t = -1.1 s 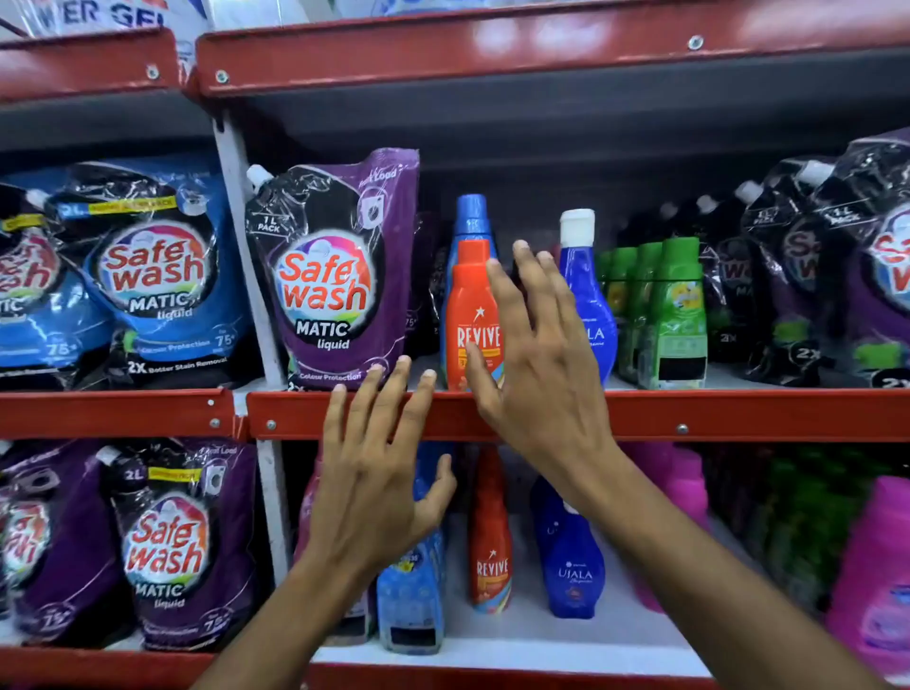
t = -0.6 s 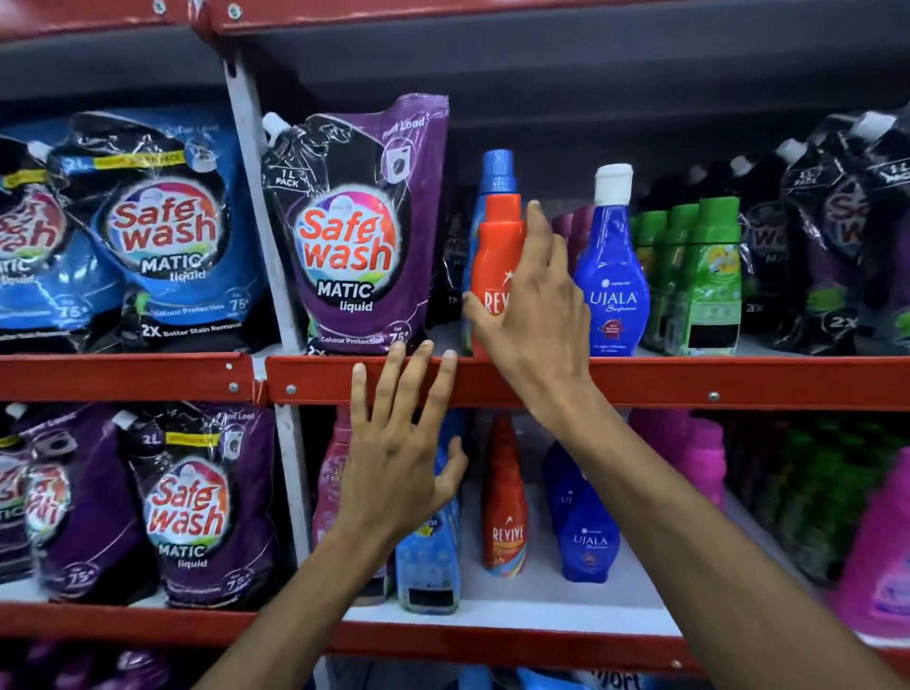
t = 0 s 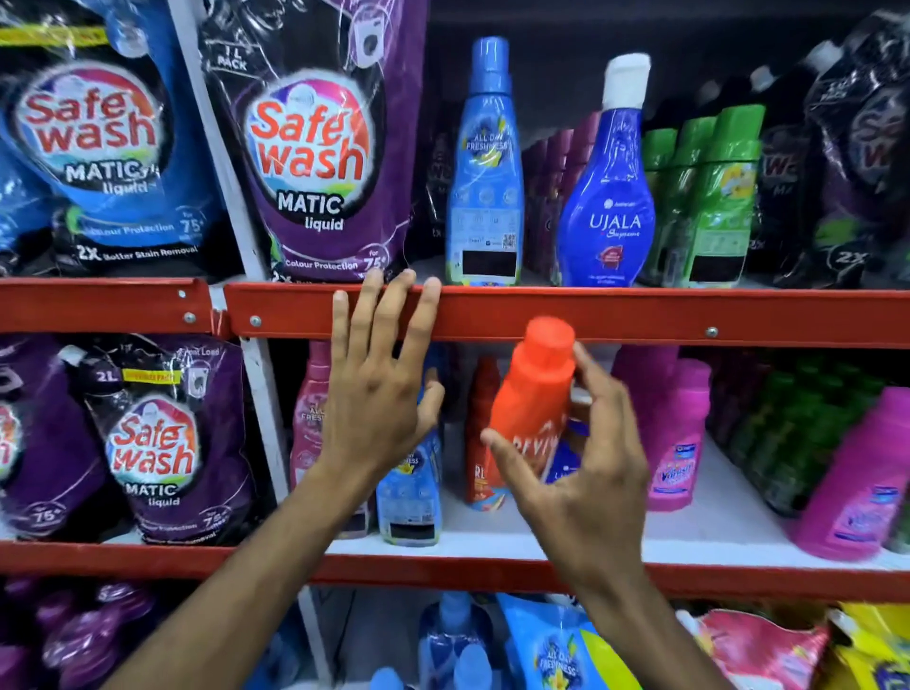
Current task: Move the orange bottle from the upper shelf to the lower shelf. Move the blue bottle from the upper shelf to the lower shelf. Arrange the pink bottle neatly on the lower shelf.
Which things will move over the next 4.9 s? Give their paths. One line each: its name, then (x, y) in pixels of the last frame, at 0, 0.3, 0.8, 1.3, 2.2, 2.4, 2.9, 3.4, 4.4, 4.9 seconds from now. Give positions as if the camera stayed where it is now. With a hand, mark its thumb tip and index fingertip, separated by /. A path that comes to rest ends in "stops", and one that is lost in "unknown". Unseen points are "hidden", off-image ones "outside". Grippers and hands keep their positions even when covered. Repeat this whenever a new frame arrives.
orange Revive bottle: (530, 403) (500, 477) (488, 487) (492, 496) stops
blue Ujala bottle: (607, 192) (607, 192) (607, 192) (607, 192) (704, 147) (717, 253) (599, 473) (574, 486) stops
pink Vanish bottle: (862, 481) (862, 481) (862, 481) (862, 481) (862, 481) (862, 481) (862, 481) (862, 481) (864, 472) (816, 468)
left hand: (427, 375)/(421, 278) (427, 374)/(420, 277) (433, 376)/(420, 277) (489, 373)/(459, 270) (521, 367)/(523, 273) (522, 367)/(521, 274) (517, 362)/(519, 271) (515, 363)/(519, 271) (684, 647)/(687, 560) (659, 652)/(665, 562)
right hand: (488, 432)/(577, 349) (466, 493)/(521, 437) (456, 508)/(511, 446) (582, 309)/(648, 214) (622, 201)/(796, 74) (641, 310)/(792, 202) (559, 506)/(626, 436) (537, 521)/(597, 461) (806, 519)/outside (774, 508)/(854, 490)

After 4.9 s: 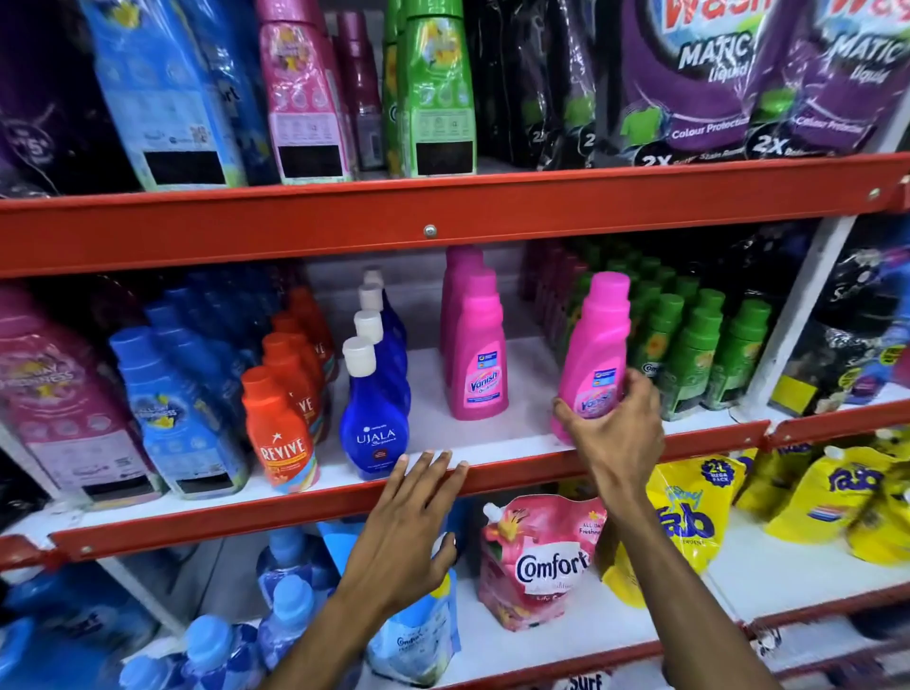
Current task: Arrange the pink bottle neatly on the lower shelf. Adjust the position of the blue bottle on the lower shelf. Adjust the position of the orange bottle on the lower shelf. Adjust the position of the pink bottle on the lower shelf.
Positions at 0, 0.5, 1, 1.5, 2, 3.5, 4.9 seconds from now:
pink Vanish bottle: (594, 359) (490, 370) stops
left hand: (451, 545)/(460, 466) (448, 548)/(452, 473) (402, 510)/(409, 470) (355, 462)/(340, 425) (357, 454)/(349, 425) (273, 473)/(262, 439) (473, 441)/(466, 412)
right hand: (557, 401)/(623, 374) (459, 415)/(525, 389) (453, 417)/(525, 390) (398, 454)/(402, 409) (410, 453)/(408, 419) (304, 472)/(300, 442) (515, 430)/(515, 400)

